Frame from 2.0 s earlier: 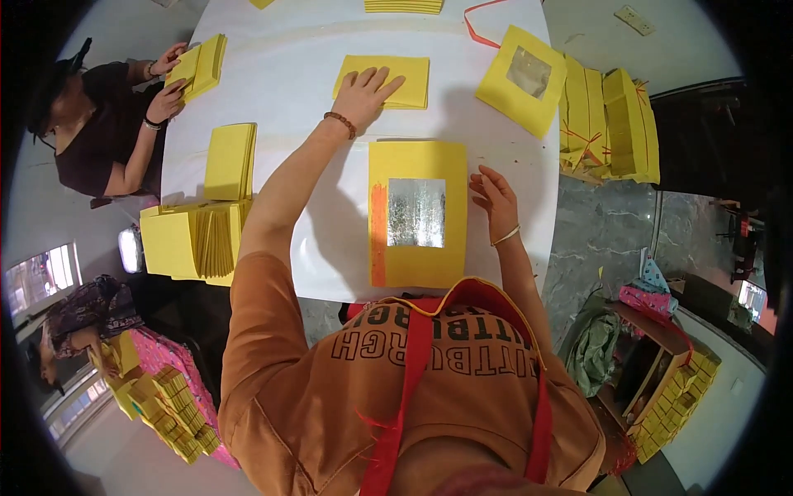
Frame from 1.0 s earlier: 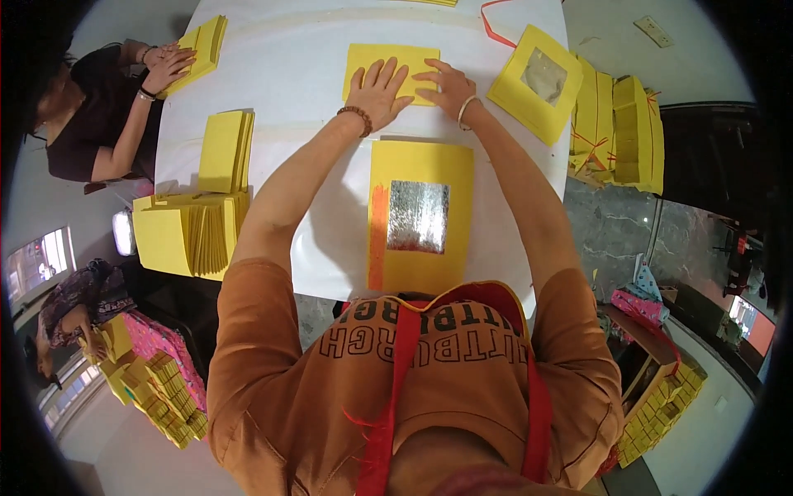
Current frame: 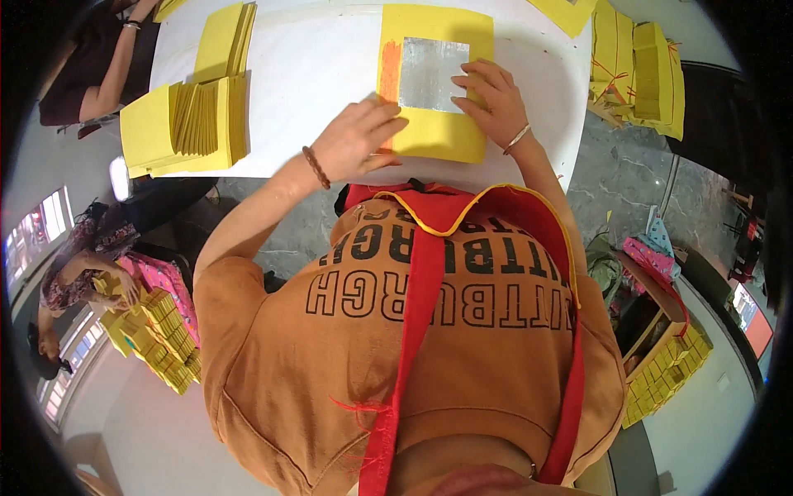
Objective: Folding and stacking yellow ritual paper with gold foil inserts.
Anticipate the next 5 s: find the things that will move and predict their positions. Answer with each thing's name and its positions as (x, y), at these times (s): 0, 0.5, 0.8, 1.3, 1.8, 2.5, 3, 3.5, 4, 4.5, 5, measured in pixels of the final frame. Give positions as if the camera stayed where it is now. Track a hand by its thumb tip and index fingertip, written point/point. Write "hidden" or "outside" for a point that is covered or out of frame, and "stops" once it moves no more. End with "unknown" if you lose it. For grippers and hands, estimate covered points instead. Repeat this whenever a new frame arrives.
left hand: (395, 144)/(402, 116) (390, 158)/(411, 126) (388, 156)/(410, 123) (387, 156)/(408, 113) (382, 151)/(403, 119) (383, 146)/(400, 121) (385, 129)/(398, 111) (383, 107)/(389, 101) (374, 110)/(374, 114) stops
right hand: (459, 101)/(457, 81) (460, 102)/(457, 83) (452, 119)/(448, 98) (449, 121)/(446, 95) (447, 122)/(446, 98) (448, 119)/(446, 96) (459, 110)/(448, 97) (483, 97)/(452, 100) (498, 90)/(454, 96) (497, 93)/(455, 97) (464, 136)/(454, 94)

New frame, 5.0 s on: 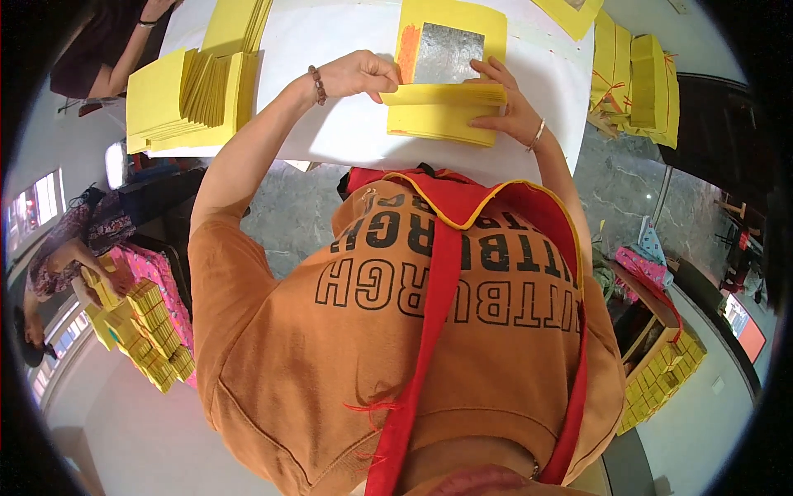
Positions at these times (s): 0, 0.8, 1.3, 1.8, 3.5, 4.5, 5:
left hand: (393, 88)/(393, 98) (393, 87)/(400, 95) (403, 94)/(400, 92) (396, 118)/(423, 106) (407, 92)/(407, 97) (414, 97)/(419, 88) (398, 126)/(442, 106)
right hand: (474, 125)/(467, 84) (476, 113)/(468, 83) (478, 108)/(468, 88) (477, 103)/(466, 89) (474, 113)/(468, 80) (477, 103)/(466, 85) (479, 99)/(467, 85)

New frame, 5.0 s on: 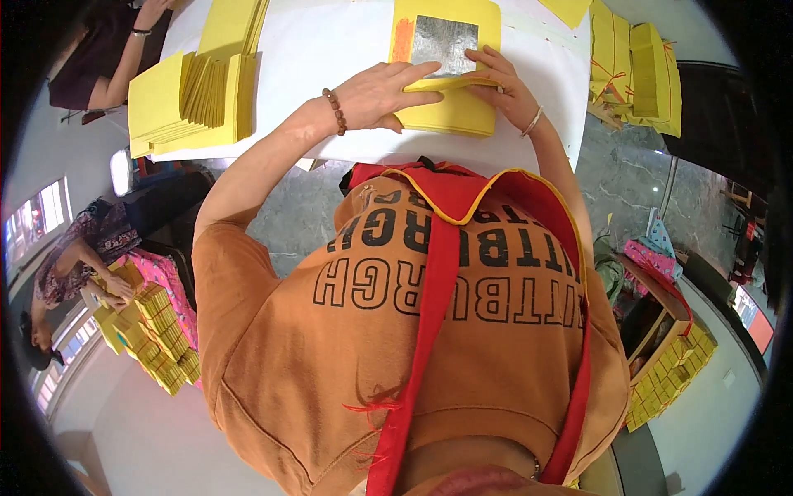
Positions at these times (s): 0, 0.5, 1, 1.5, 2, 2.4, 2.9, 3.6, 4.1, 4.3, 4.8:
yellow foil paper bundle: (445, 50) (445, 50) (449, 42) (446, 50) (447, 52) (444, 82) (444, 84) (445, 58) stops
left hand: (396, 119)/(439, 98) (396, 108)/(409, 99) (398, 71)/(397, 48) (416, 82)/(396, 30) (396, 83)/(415, 54) (397, 108)/(419, 86) (410, 118)/(423, 94) (406, 61)/(405, 62) (403, 57)/(390, 69) (404, 55)/(389, 65) (459, 66)/(462, 33)
right hand: (476, 90)/(463, 76) (475, 90)/(463, 75) (476, 88)/(468, 61) (481, 85)/(477, 52) (472, 93)/(465, 77) (474, 120)/(467, 109) (473, 120)/(469, 108) (473, 75)/(486, 57) stops

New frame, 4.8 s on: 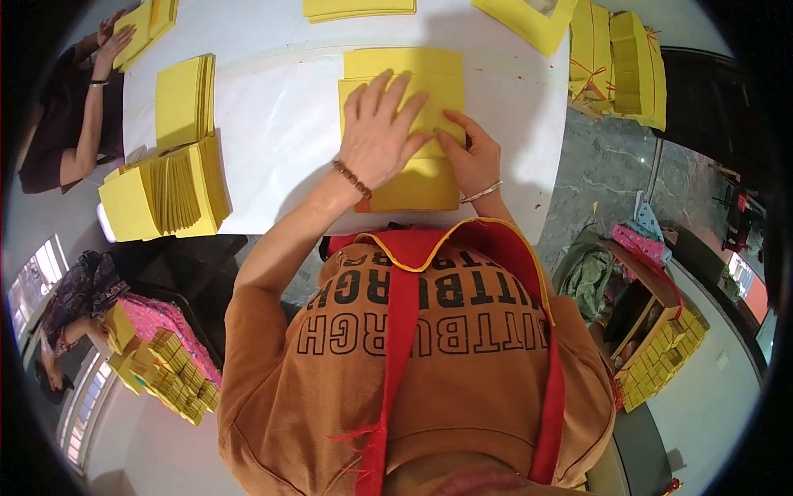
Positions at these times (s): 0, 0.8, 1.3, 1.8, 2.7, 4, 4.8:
yellow foil paper bundle: (404, 118) (406, 116) (402, 115) (403, 116) outside hidden hidden
yellow foil paper bundle: hidden hidden hidden hidden (402, 128) (407, 112) (404, 106)
left hand: (421, 133)/(422, 96) (396, 125)/(397, 86) (400, 144)/(406, 104) (406, 154)/(415, 113) (357, 11)/outside (361, 200)/(370, 173) (353, 171)/(360, 154)
right hand: (439, 134)/(447, 116) (391, 153)/(391, 115) (407, 150)/(408, 111) (439, 139)/(442, 103) (494, 134)/(487, 117) (440, 146)/(438, 130) (452, 145)/(443, 130)

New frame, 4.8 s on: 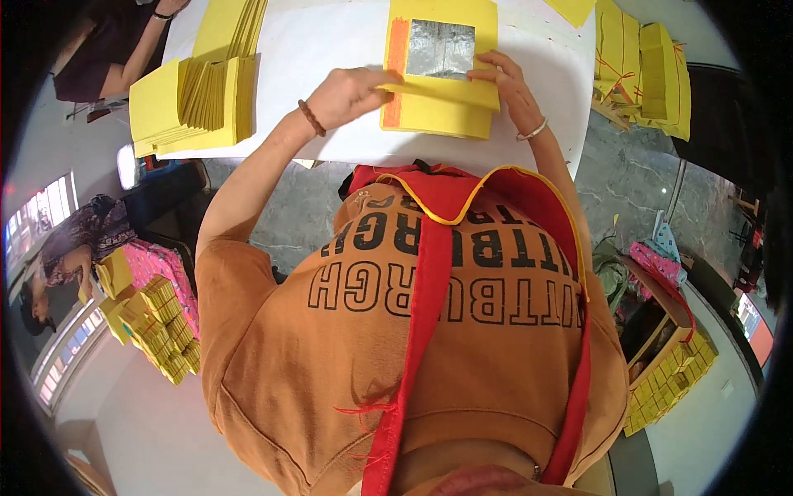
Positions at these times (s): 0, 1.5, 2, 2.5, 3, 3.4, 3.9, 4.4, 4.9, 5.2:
yellow foil paper bundle: (440, 56) (440, 97) (442, 74) (442, 76) (438, 74) (435, 69) (424, 60) (436, 72) (445, 52) outside
left hand: (386, 95)/(395, 81) (379, 120)/(397, 112) (391, 76)/(382, 87) (393, 73)/(388, 86) (436, 90)/(452, 61) (438, 107)/(453, 81) (400, 66)/(403, 43) (427, 111)/(432, 60) (423, 74)/(449, 50) outside
right hand: (484, 88)/(476, 75) (490, 129)/(474, 124) (481, 92)/(485, 82) (482, 88)/(493, 68) (477, 87)/(488, 69) (464, 92)/(473, 68) (395, 97)/(402, 62) (423, 103)/(425, 69) (551, 84)/(549, 72) (538, 111)/(535, 102)

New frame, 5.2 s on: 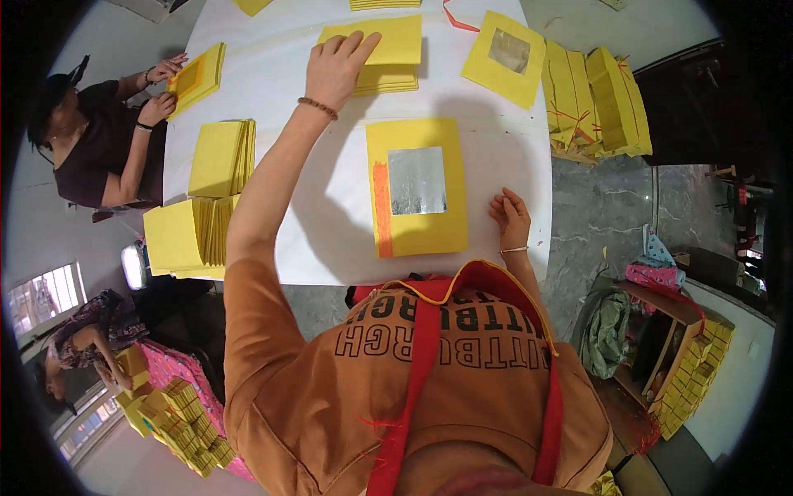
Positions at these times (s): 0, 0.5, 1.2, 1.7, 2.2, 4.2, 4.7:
yellow foil paper bundle: (373, 42) (374, 64) (374, 60) hidden hidden hidden hidden
yellow foil paper bundle: (416, 184) (416, 184) (416, 184) (417, 179) (416, 175) (417, 170) (425, 211)
left hand: (355, 59)/(375, 36) (370, 91)/(383, 63) (356, 91)/(365, 56) (389, 252)/(392, 222) (384, 230)/(382, 226) (359, 230)/(376, 196) (378, 238)/(398, 227)
right hand: (507, 198)/(504, 189) (503, 199)/(499, 190) (453, 206)/(450, 190) (445, 204)/(440, 193) (454, 196)/(442, 196) (455, 202)/(446, 189) (460, 236)/(449, 225)

